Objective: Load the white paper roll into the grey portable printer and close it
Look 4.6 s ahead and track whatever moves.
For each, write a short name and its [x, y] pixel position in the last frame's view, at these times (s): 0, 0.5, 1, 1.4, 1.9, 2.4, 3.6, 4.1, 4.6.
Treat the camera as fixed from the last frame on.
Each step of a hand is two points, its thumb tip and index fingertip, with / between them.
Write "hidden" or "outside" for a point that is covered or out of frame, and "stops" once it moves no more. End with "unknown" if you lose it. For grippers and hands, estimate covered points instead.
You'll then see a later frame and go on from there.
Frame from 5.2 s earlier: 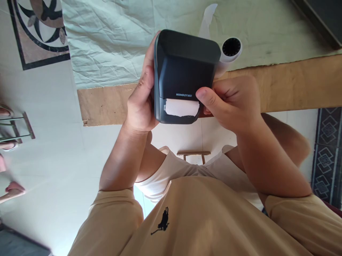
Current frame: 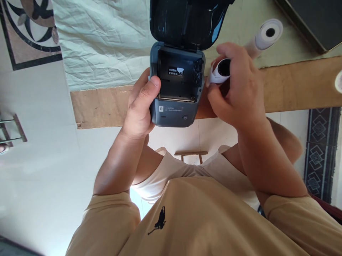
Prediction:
grey portable printer: hidden hidden [171, 91] [173, 91] [178, 88] [178, 86] [179, 89] [178, 88] [176, 82]
thin white paper roll with wide black core: [219, 72] [215, 74] [184, 75] [179, 85] [180, 88] [181, 110] [176, 113] [175, 111] [175, 104]
right hand: [214, 88]/[210, 55] [214, 89]/[203, 58] [190, 85]/[180, 60] [192, 88]/[183, 95] unknown

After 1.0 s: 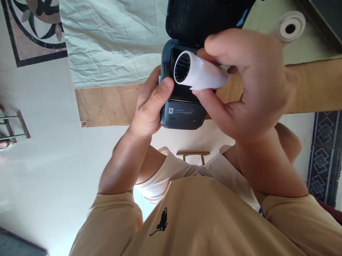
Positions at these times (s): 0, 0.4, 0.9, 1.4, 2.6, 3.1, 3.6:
grey portable printer: [183, 89] [185, 88] [189, 86] [190, 84] [191, 87] [191, 86] [187, 79]
thin white paper roll with wide black core: [200, 71] [192, 83] [192, 86] [191, 109] [186, 112] [186, 110] [185, 103]
left hand: [163, 74]/[181, 71] [165, 75]/[185, 71] [175, 113]/[177, 55] [174, 117]/[178, 58] [173, 85]/[182, 67] [160, 71]/[184, 64] [129, 51]/[184, 61]
right hand: [205, 83]/[197, 55] [206, 86]/[196, 93] unknown

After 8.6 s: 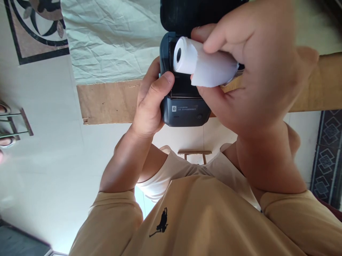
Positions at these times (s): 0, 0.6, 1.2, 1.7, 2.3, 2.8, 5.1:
grey portable printer: [186, 85] [189, 81] [191, 81] [194, 83] [193, 81] [194, 82] [191, 86]
thick white paper roll: [204, 63] [188, 80] [188, 80] [195, 84] [193, 105] [193, 109] [195, 84]
left hand: [165, 65]/[185, 63] [173, 81]/[177, 42] [179, 97]/[173, 39] [183, 113]/[178, 35] [180, 115]/[172, 38] [186, 87]/[188, 53] [172, 72]/[186, 77]
right hand: [196, 73]/[191, 59] [185, 106]/[187, 105] [197, 112]/[192, 88] [225, 64]/outside [211, 92]/[211, 80] [206, 95]/[216, 44] [228, 57]/[218, 69]

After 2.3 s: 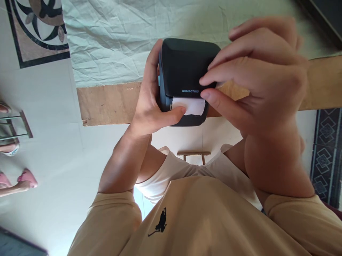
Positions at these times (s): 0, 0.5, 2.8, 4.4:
thick white paper roll: [189, 106] [189, 109] [190, 86] [298, 23]
left hand: [176, 115]/[167, 43] [178, 88]/[181, 57] [165, 74]/[181, 79] [163, 61]/[188, 69]
right hand: [203, 92]/[203, 82] [198, 96]/[207, 48] [217, 60]/[210, 71] [237, 67]/[237, 41]

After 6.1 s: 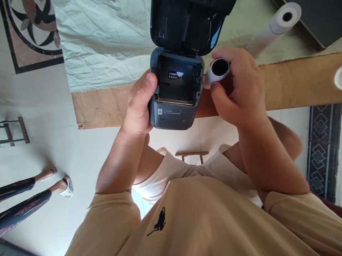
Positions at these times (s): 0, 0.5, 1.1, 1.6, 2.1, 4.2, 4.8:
thin white paper roll with wide black core: [217, 72] [217, 74] [183, 71] [172, 88] [178, 93] [168, 103] [181, 86]
left hand: [159, 70]/[176, 72] [135, 78]/[166, 70] [158, 91]/[168, 71] [155, 106]/[161, 58] [166, 115]/[160, 58] [138, 59]/[155, 85] [145, 66]/[177, 78]
right hand: [218, 85]/[206, 58] [211, 86]/[205, 65] [182, 78]/[180, 76] [175, 107]/[179, 104] unknown

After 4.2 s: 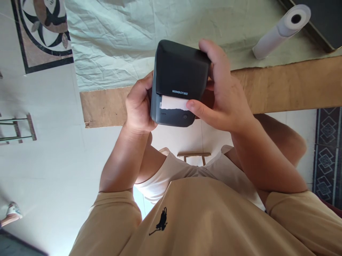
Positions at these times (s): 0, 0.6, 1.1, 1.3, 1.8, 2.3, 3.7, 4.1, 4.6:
grey portable printer: [179, 83] [184, 90] [185, 92] [186, 93] [179, 83] [179, 83] [177, 86] [177, 88] [179, 86]
thin white paper roll with wide black core: [174, 103] [188, 86] [192, 93] [194, 92] [245, 60] [220, 72] stops
thick white paper roll: [282, 31] [282, 31] [282, 31] [282, 31] [282, 31] [282, 31] [186, 70] [182, 76] [181, 88]
left hand: [146, 60]/[162, 85] [154, 67]/[183, 79] unknown
right hand: [184, 108]/[192, 48] [221, 72]/[230, 86] [194, 105]/[193, 81] [194, 104]/[193, 78] [225, 75]/[230, 63] [261, 60]/[277, 22] [192, 85]/[163, 49] [194, 79]/[190, 85] [206, 83]/[203, 75]

